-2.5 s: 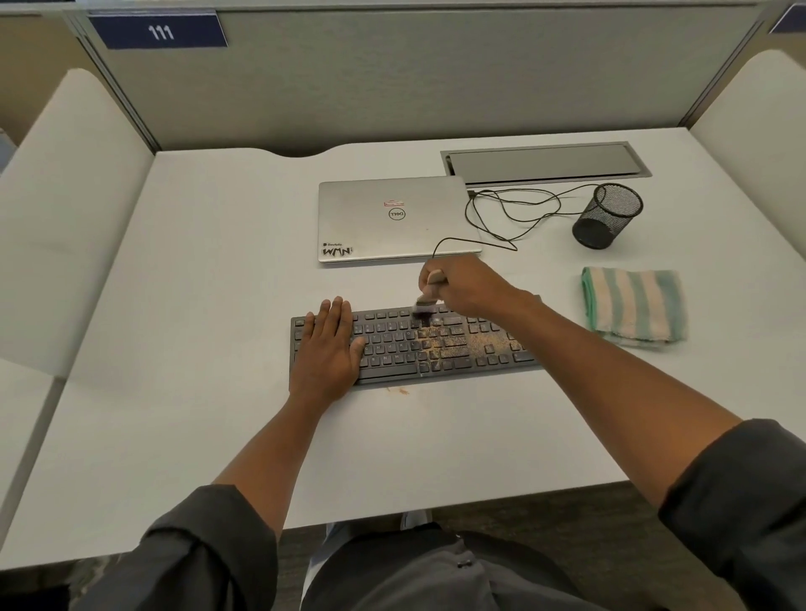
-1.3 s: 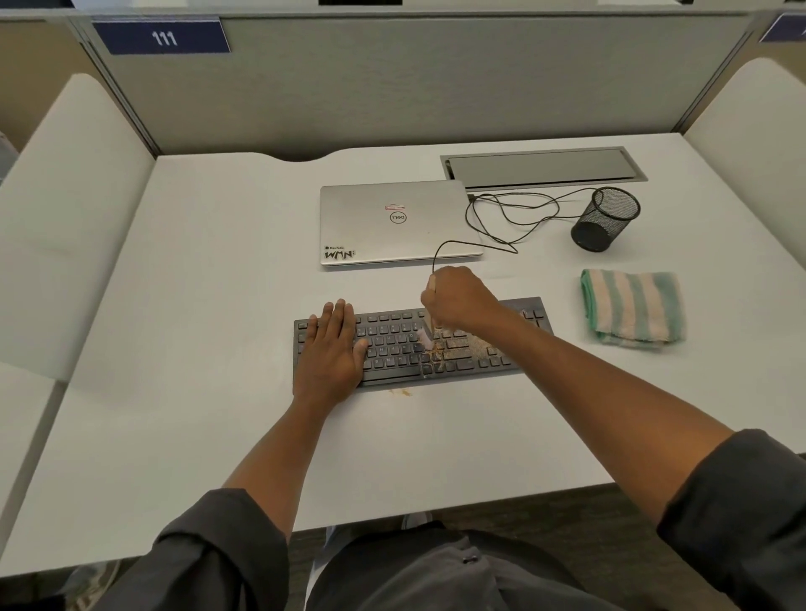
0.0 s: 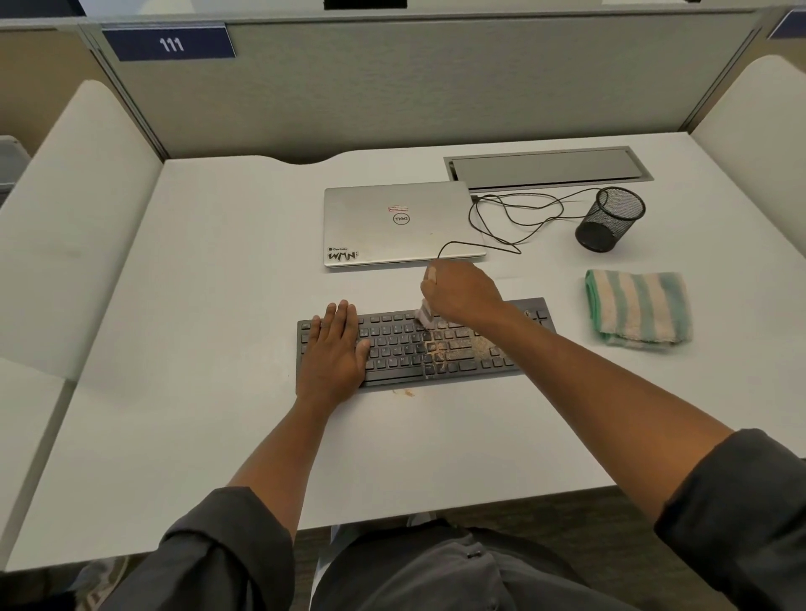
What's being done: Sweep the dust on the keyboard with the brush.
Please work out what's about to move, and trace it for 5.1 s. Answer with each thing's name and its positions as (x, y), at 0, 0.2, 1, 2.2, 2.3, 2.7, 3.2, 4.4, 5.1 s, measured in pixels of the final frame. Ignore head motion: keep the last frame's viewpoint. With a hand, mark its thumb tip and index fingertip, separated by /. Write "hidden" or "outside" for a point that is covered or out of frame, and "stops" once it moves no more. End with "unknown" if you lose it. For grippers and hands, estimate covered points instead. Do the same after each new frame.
small cleaning brush with wooden handle: (427, 311) (438, 326) (433, 304) (423, 329) (427, 339) (430, 335) (431, 319) (438, 332) (429, 335)
right hand: (434, 287)/(432, 295) (444, 293)/(445, 303) (440, 280)/(439, 293) (429, 304)/(426, 314) (429, 304)/(429, 314) (434, 300)/(433, 308) (438, 294)/(433, 301) (449, 322)/(442, 328) (435, 329)/(424, 334)

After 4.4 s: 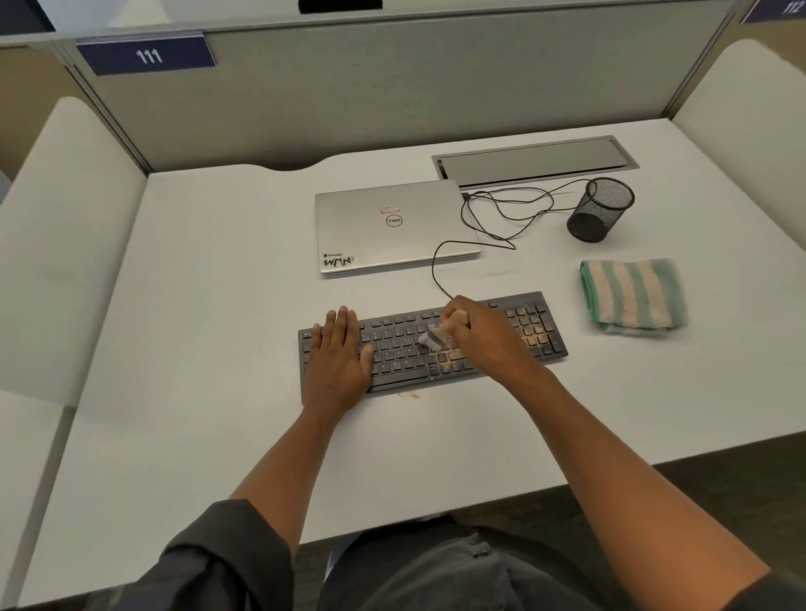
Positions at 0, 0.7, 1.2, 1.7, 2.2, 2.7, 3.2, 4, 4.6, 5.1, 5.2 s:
small cleaning brush with wooden handle: (441, 334) (433, 337) (444, 342) (441, 326) (441, 328) (443, 330) (434, 331) (438, 348) (430, 357) (437, 351) (437, 360)
right hand: (451, 323)/(445, 329) (438, 331)/(427, 336) (449, 332)/(440, 343) (447, 317)/(441, 326) (449, 314)/(444, 320) (453, 314)/(452, 322) (442, 318)/(438, 329) (444, 327)/(445, 337) (443, 330)/(442, 345) (449, 329)/(446, 341) (452, 336)/(448, 350)

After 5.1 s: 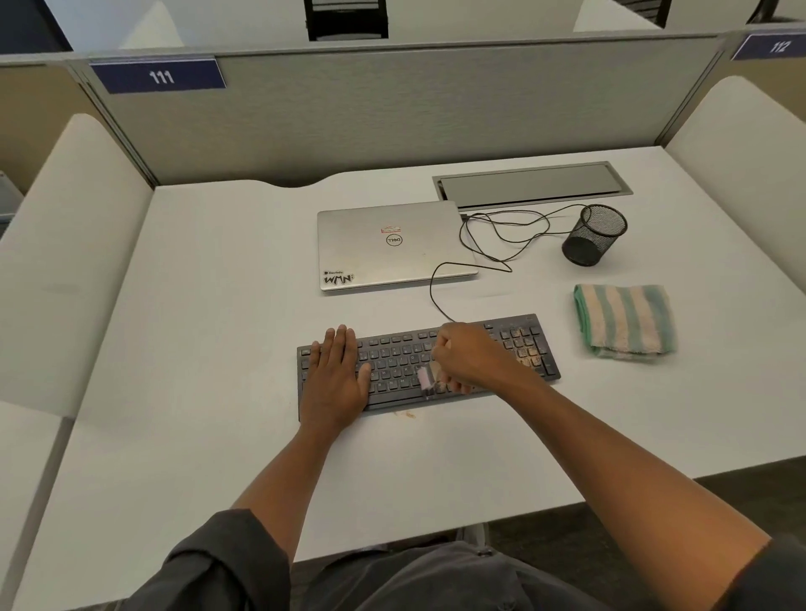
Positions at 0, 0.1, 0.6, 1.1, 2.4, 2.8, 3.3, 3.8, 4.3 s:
small cleaning brush with wooden handle: (433, 373) (433, 382) (437, 365) (427, 374) (445, 356) (445, 357) (451, 368) (449, 380) (431, 378)
right hand: (445, 351)/(442, 363) (448, 359)/(444, 372) (447, 345)/(445, 357) (443, 356)/(439, 375) (456, 335)/(454, 342) (456, 334)/(454, 343) (459, 350)/(462, 361) (453, 358)/(455, 370) (436, 368)/(436, 368)

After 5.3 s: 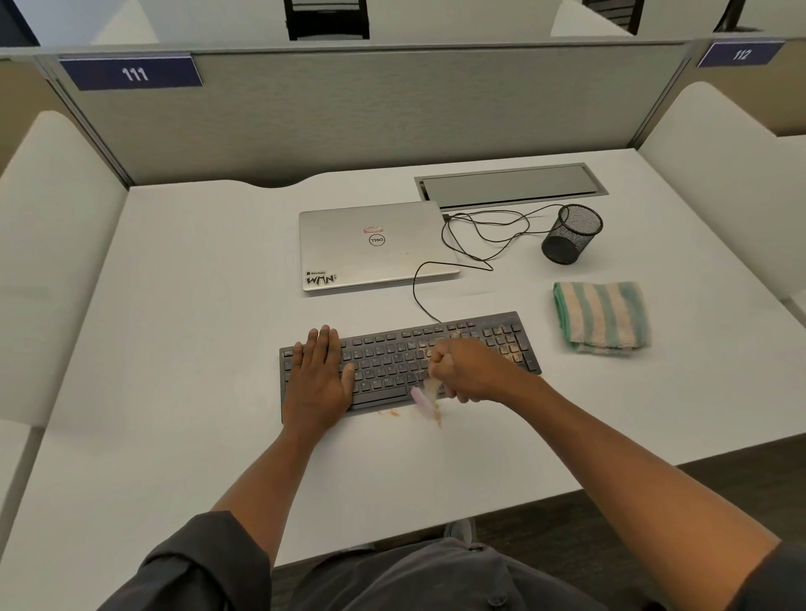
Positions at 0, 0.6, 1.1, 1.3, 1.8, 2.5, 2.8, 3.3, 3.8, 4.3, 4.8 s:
small cleaning brush with wooden handle: (429, 389) (436, 381) (442, 362) (422, 363) (419, 356) (415, 361) (420, 355) (423, 342) (430, 337) (434, 329) (427, 330)
right hand: (440, 361)/(436, 370) (448, 354)/(448, 365) (452, 345)/(450, 349) (435, 346)/(432, 351) (424, 342)/(421, 345) (420, 347)/(416, 351) (426, 341)/(422, 344) (431, 326)/(427, 333) (429, 323)/(427, 325) (437, 303)/(442, 311) (434, 308)/(434, 315)

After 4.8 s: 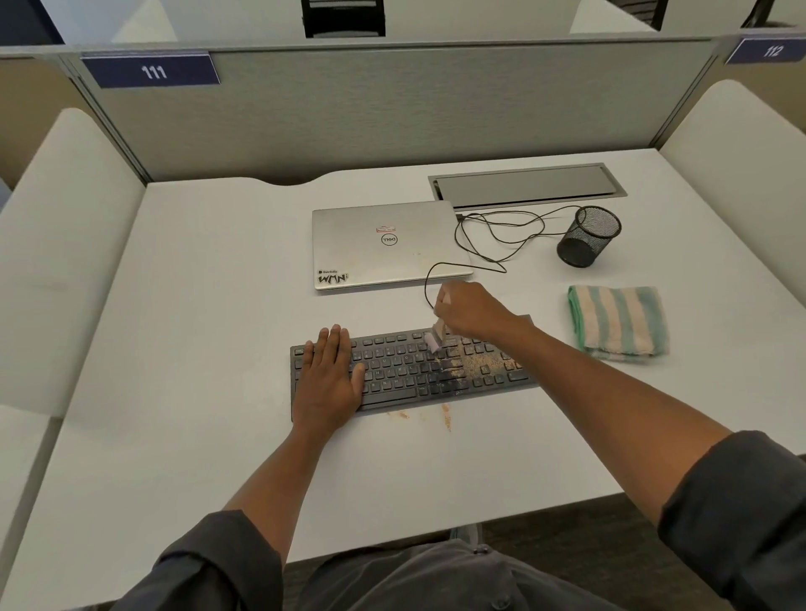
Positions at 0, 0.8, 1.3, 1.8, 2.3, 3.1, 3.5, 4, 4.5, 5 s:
small cleaning brush with wooden handle: (438, 333) (427, 334) (432, 354) (447, 359) (460, 359) (442, 373) (465, 371) (474, 367) (477, 365) (463, 384)
right hand: (446, 310)/(446, 317) (434, 311)/(431, 315) (440, 327)/(439, 333) (446, 338)/(442, 340) (467, 336)/(456, 339) (448, 356)/(441, 359) (463, 358)/(459, 363) (472, 349)/(474, 361) (484, 346)/(481, 359) (480, 359)/(475, 369)

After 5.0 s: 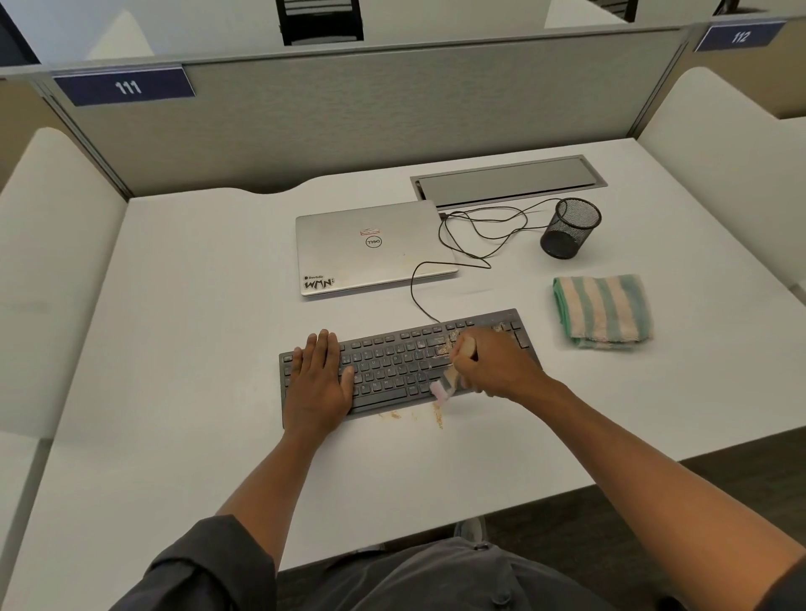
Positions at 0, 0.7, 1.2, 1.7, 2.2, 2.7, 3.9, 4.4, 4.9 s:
small cleaning brush with wooden handle: (450, 380) (435, 365) (418, 375) (426, 351) (430, 336) (420, 332) (429, 326) (428, 337) (426, 354)
right hand: (466, 355)/(461, 366) (445, 342)/(442, 352) (429, 348)/(428, 361) (435, 325)/(430, 337) (426, 316)/(421, 321) (422, 317)/(416, 321) (432, 306)/(431, 313) (436, 314)/(432, 325) (429, 320)/(427, 333)

